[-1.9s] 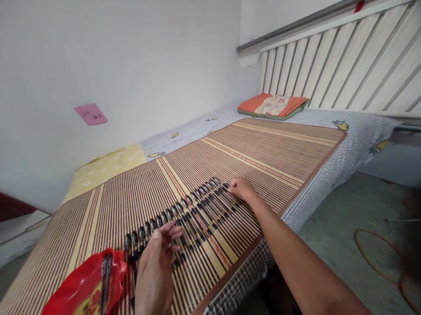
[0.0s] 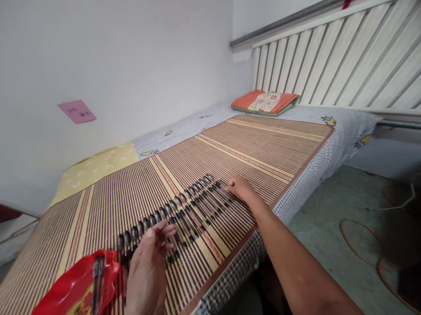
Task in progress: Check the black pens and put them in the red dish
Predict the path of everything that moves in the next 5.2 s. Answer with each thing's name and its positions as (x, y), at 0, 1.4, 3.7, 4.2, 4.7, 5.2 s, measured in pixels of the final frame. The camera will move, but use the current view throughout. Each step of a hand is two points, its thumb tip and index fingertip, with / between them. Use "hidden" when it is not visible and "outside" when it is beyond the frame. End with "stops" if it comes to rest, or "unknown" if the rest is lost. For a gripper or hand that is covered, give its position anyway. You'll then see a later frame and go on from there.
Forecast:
left hand: (155, 227)/(163, 222) (157, 226)/(167, 222) (162, 224)/(172, 220) stops

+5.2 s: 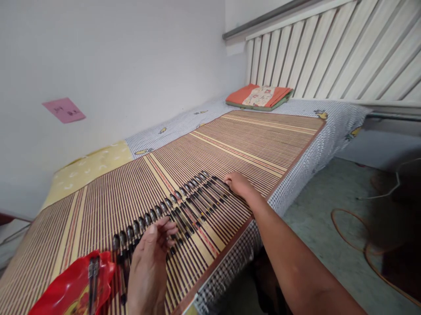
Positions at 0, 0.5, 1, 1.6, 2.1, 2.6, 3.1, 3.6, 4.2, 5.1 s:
left hand: (156, 224)/(166, 219) (156, 223)/(166, 218) (156, 224)/(166, 219) (156, 224)/(166, 219) (157, 223)/(167, 218) (158, 223)/(166, 218) (157, 223)/(167, 218) (158, 222)/(167, 218) (157, 222)/(168, 219) (144, 259)/(144, 271)
right hand: (224, 181)/(225, 184) (221, 182)/(224, 185) (219, 182)/(224, 185) (220, 183)/(224, 185) (226, 181)/(222, 183) (224, 183)/(222, 183) (223, 184)/(224, 184) (224, 183)/(226, 187) (223, 180)/(229, 185) (208, 181)/(210, 187)

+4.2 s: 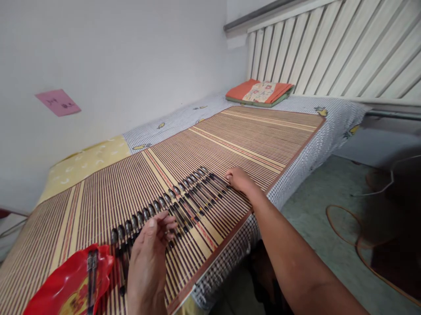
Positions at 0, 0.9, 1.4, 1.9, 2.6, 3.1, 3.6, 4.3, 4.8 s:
black gel pen: (89, 279) (89, 279) (85, 288) (154, 239) (179, 215) (158, 229) (155, 228) (158, 227) (159, 227)
black and clear pen cap: (90, 261) (90, 261) (86, 267) (154, 208) (190, 175) (207, 162) (209, 167) stops
left hand: (155, 216)/(166, 213) (143, 253)/(143, 264) (100, 266)/(92, 287) unknown
right hand: (222, 176)/(227, 181) (206, 177)/(209, 183) (203, 176)/(203, 182) (147, 209)/(152, 213) (188, 168)/(188, 177) (203, 160)/(205, 159) (207, 163)/(209, 159) unknown

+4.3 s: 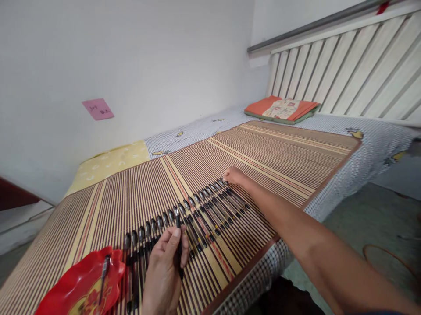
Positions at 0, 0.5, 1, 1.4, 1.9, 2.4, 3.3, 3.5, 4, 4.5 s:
black gel pen: (179, 242) (180, 242) (182, 241) (183, 240) (179, 248) (180, 247) (193, 264) (171, 247) (181, 237) (210, 230)
left hand: (182, 227)/(182, 238) (182, 225)/(183, 237) (184, 226)/(185, 238) (187, 228)/(185, 232) (182, 230)/(188, 244) (186, 232)/(187, 244) (200, 241)/(203, 257) (189, 235)/(190, 245) (187, 234)/(186, 234) (196, 236)/(189, 213)

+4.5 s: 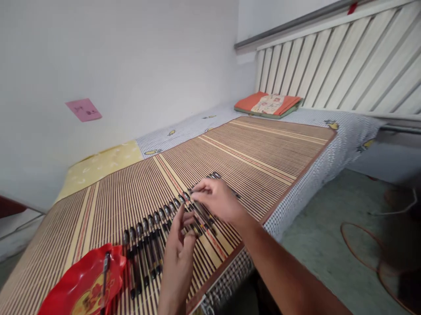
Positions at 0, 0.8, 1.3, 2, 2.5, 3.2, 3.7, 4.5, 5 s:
black gel pen: (203, 218) (233, 187) stops
left hand: (190, 225)/(184, 206) (176, 222)/(177, 214) (176, 222)/(177, 215) (178, 223)/(179, 217) (178, 222)/(179, 217) (177, 222)/(179, 217) (177, 222)/(179, 217) (195, 229)/(197, 230) (101, 274)/(95, 284)
right hand: (192, 195)/(191, 193) (222, 176)/(224, 175) unknown

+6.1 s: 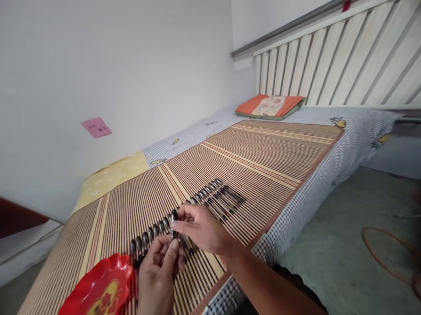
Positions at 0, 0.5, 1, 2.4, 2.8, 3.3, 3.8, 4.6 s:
black gel pen: (173, 242) (168, 250) (170, 243) (172, 243) (164, 243) (173, 240) (176, 246) (186, 255)
black and clear pen cap: (174, 219) (230, 169) (224, 178) (224, 179) (216, 182) (216, 182) (216, 182) hidden
left hand: (181, 238)/(179, 243) (173, 237)/(174, 237) (175, 236)/(176, 240) (179, 235)/(177, 240) (177, 237)/(171, 239) (184, 234)/(179, 237) (185, 235)/(184, 245) (192, 244)/(193, 263)
right hand: (168, 228)/(173, 226) (225, 166)/(228, 170) (221, 176)/(223, 174) (220, 174)/(221, 172) (162, 225)/(170, 224) (174, 220)/(178, 222) (175, 224)/(181, 224) (208, 186)/(210, 188)

